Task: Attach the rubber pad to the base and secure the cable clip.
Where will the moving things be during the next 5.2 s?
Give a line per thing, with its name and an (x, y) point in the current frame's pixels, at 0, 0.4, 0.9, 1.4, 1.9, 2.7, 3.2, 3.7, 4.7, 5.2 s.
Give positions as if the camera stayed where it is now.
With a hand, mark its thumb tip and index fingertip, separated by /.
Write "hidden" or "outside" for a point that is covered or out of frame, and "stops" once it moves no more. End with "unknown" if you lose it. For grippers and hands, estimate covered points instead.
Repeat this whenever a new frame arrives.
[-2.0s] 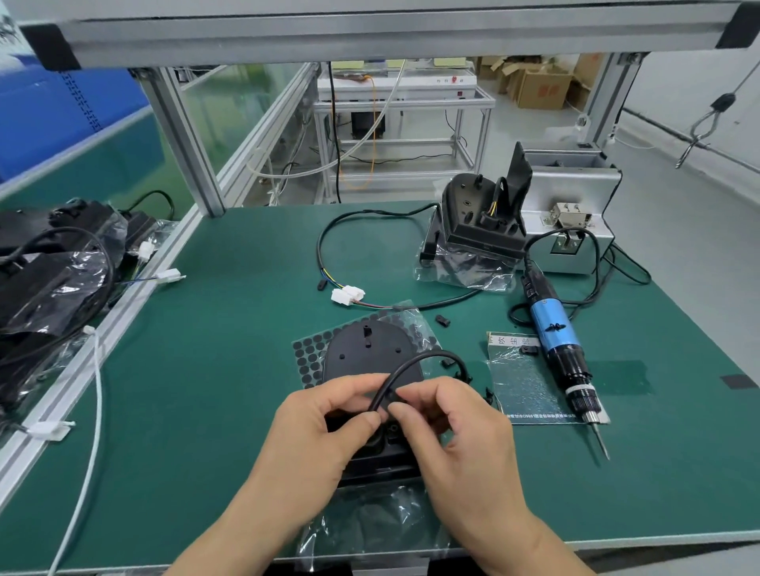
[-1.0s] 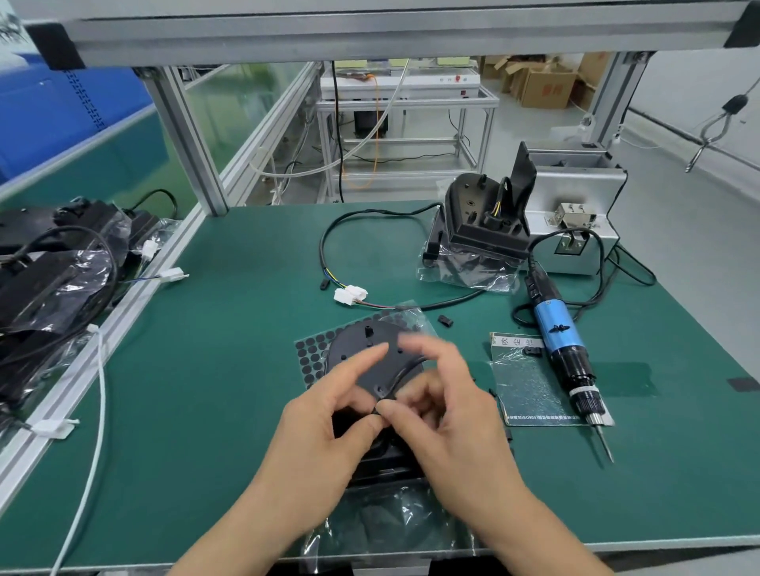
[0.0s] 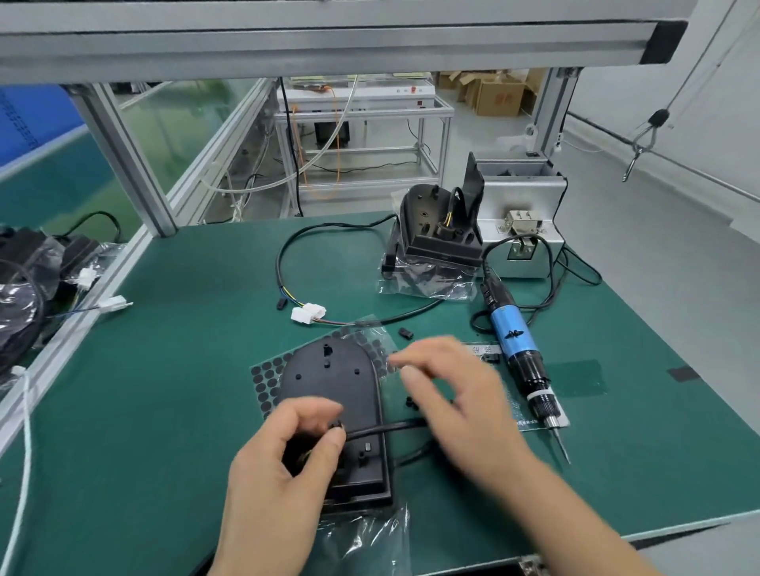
black plastic base with cable: (334, 422) (334, 423) (331, 425) (325, 428) (327, 428) (320, 427) (318, 423) (317, 425) (322, 426) (324, 425)
small black cable clip: (337, 425) (341, 435) (335, 428) hidden hidden (335, 473) (334, 465) hidden hidden hidden
left hand: (339, 438)/(346, 413) (350, 443)/(357, 423) (342, 448)/(344, 432) (347, 440)/(341, 432) (343, 453)/(324, 435) (326, 473)/(327, 475) (326, 472)/(323, 470) (341, 458)/(340, 455) (333, 465)/(339, 455) (335, 469)/(343, 457)
right hand: (402, 368)/(393, 372) (415, 378)/(411, 372) (437, 358)/(423, 363) (335, 436)/(332, 441) (328, 424)/(330, 417) (346, 469)/(340, 471) (339, 456)/(335, 458) (333, 451)/(339, 454) (330, 439)/(351, 451) (340, 425)/(355, 448)

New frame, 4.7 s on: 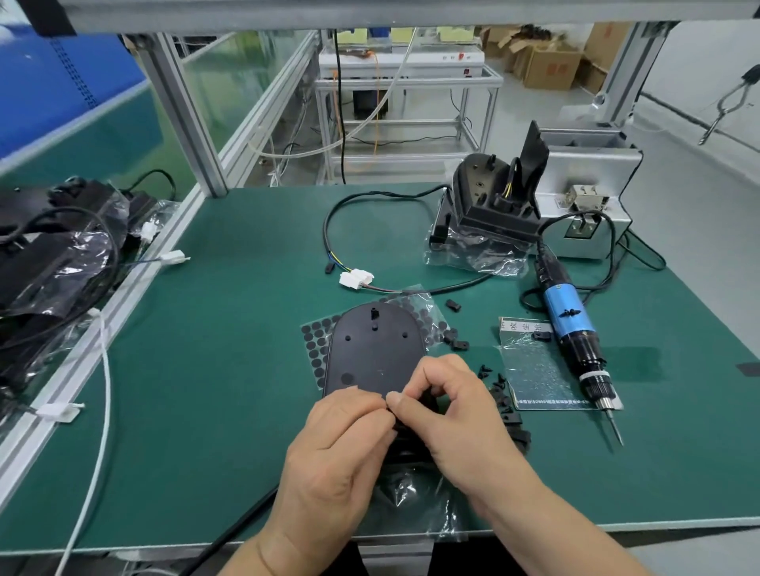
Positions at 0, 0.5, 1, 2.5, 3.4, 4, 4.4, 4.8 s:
blue and black electric screwdriver: (572, 323) (572, 323) (569, 320) (532, 251) (448, 252) (431, 265) (429, 266) (441, 265)
left hand: (388, 421)/(394, 412) (389, 425)/(397, 414) (386, 426)/(397, 410) (379, 427)/(386, 408) stops
right hand: (384, 397)/(406, 410) (395, 384)/(409, 407) (545, 332)/(593, 328) (511, 206)/(495, 202) (383, 249)/(402, 225) (359, 272)/(366, 230) (360, 282)/(377, 256) (372, 276)/(378, 228)

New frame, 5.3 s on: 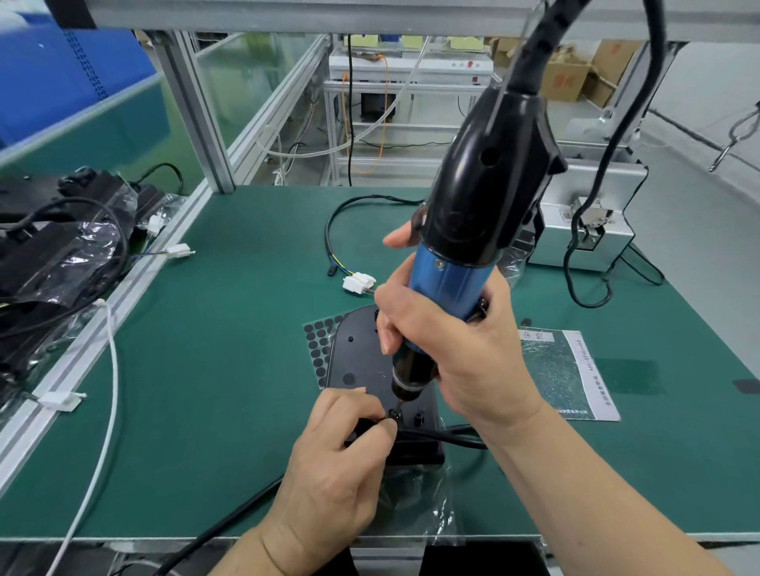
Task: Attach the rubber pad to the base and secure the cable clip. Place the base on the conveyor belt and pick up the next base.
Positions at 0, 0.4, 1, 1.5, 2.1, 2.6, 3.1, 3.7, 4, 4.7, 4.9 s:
black plastic base with cable: (382, 385) (382, 385) (385, 383) (389, 379) (378, 383) (345, 308) outside outside outside hidden hidden
black plastic base with cable: (495, 203) (495, 203) (495, 203) (495, 203) (495, 203) (495, 203) hidden hidden hidden (487, 177) (494, 200)
blue and black electric screwdriver: (449, 281) (436, 279) (632, 265) (595, 331) stops
small black cable clip: (395, 418) (394, 418) (396, 417) (396, 417) (394, 412) (355, 358) (61, 180) hidden hidden hidden hidden
left hand: (371, 427)/(384, 424) (370, 428)/(383, 423) (385, 428)/(389, 411) (368, 400)/(370, 381) (267, 425)/(264, 437) (327, 326)/(298, 323) (6, 181)/outside outside outside (426, 199)/(420, 207) (469, 184)/(445, 207)
right hand: (375, 284)/(386, 246) (366, 287)/(389, 263) (610, 212)/(610, 227) (567, 325)/(628, 305) (396, 387)/(419, 329) (375, 327)/(395, 254) (107, 151)/(104, 166) outside outside (464, 195)/(463, 173) (529, 216)/(539, 201)

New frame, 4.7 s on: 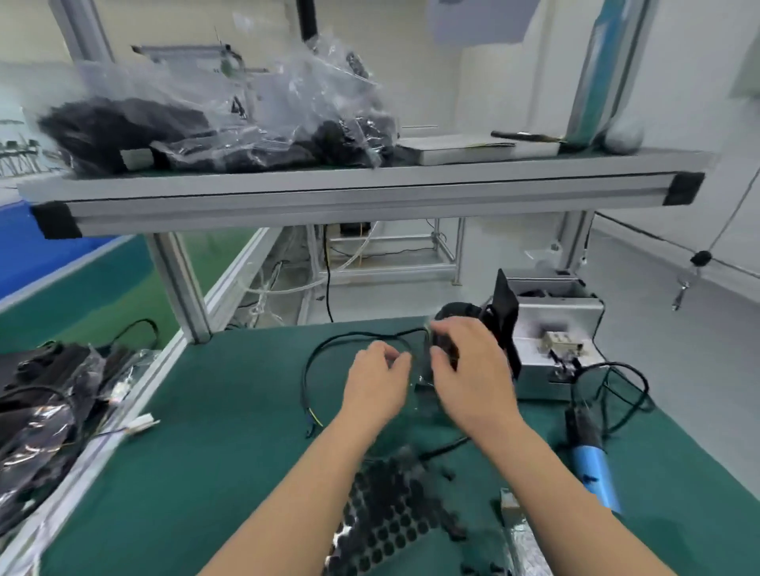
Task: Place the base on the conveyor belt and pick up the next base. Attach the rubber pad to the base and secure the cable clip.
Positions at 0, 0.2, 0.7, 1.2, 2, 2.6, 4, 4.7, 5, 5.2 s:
black plastic base with cable: (457, 333) (469, 342) (462, 341) outside outside stops
sheet of round black rubber pads: (386, 517) (386, 517) (386, 517) (386, 517) (304, 560) (288, 525) (290, 538) stops
left hand: (402, 351)/(397, 356) (442, 329)/(423, 348) (454, 358)/(453, 369) outside (295, 523)/(275, 507) (274, 487)/(275, 486) (290, 492)/(304, 493) stops
right hand: (438, 350)/(434, 327) (506, 359)/(512, 340) (502, 354)/(517, 303) (439, 433)/(415, 429) (297, 482)/(287, 477) (295, 474)/(285, 463) (302, 481)/(296, 478) (308, 481)/(299, 481) (308, 479)/(305, 481) (310, 480)/(306, 477)

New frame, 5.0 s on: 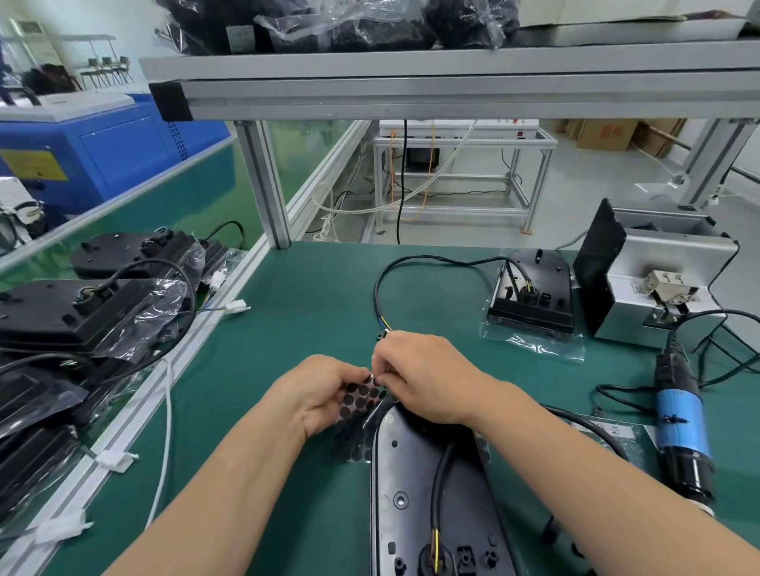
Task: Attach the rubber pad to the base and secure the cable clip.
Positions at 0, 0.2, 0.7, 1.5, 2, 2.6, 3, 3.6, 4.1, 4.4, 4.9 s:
black plastic base with cable: (436, 495) (436, 495) (436, 495) (436, 508) stops
left hand: (367, 384)/(377, 384) (366, 383)/(378, 384) (368, 380)/(374, 383) (367, 492)/(368, 491) (378, 497)/(372, 489) (384, 493)/(370, 485) (385, 494)/(371, 486) (385, 495)/(371, 485) (387, 495)/(371, 486) (401, 501)/(372, 487) (408, 486)/(370, 482)
right hand: (382, 370)/(379, 372) (384, 371)/(380, 368) (382, 369)/(380, 371) (401, 483)/(405, 486) (394, 484)/(400, 484) (397, 483)/(405, 489) (394, 484)/(402, 489) (394, 481)/(400, 486) (391, 483)/(400, 489) (395, 483)/(397, 486) (434, 408)/(422, 410)

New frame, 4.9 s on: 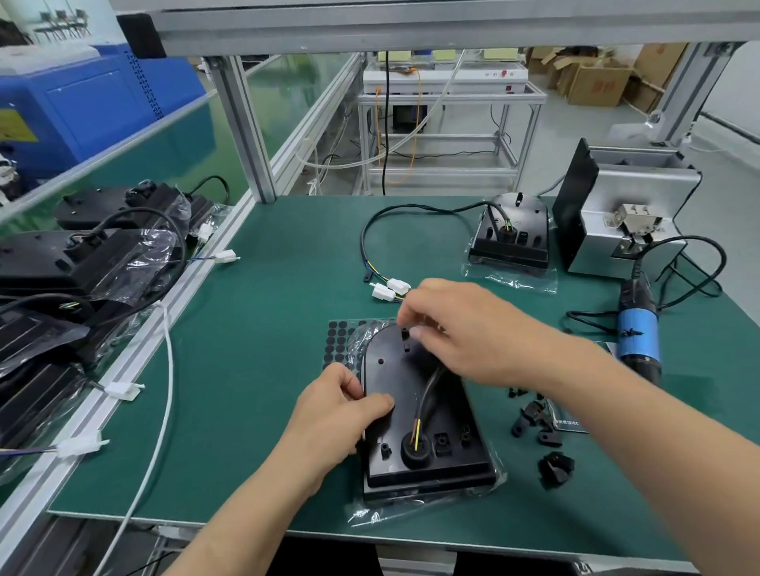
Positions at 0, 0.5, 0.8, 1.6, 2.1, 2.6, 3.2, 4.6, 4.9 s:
black plastic base with cable: (419, 411) (435, 411) (433, 404) (431, 406) (431, 409) (433, 411) (433, 411) (421, 414) (420, 413)
small black cable clip: hidden hidden hidden hidden (501, 335) (430, 343) (448, 353) (439, 410) hidden
left hand: (393, 394)/(360, 396) (435, 420)/(463, 404) (433, 439)/(474, 455) (437, 433)/(458, 406) (427, 415)/(456, 394) (444, 357)/(449, 347) (445, 355)/(445, 361) (429, 413)/(445, 410) (432, 416)/(435, 355)
right hand: (415, 324)/(404, 327) (499, 346)/(505, 375) (514, 341)/(500, 340) (499, 350)/(489, 351) (496, 330)/(486, 330) (419, 323)/(412, 325) (456, 353)/(430, 330) (460, 414)/(450, 408) (453, 400)/(445, 373)

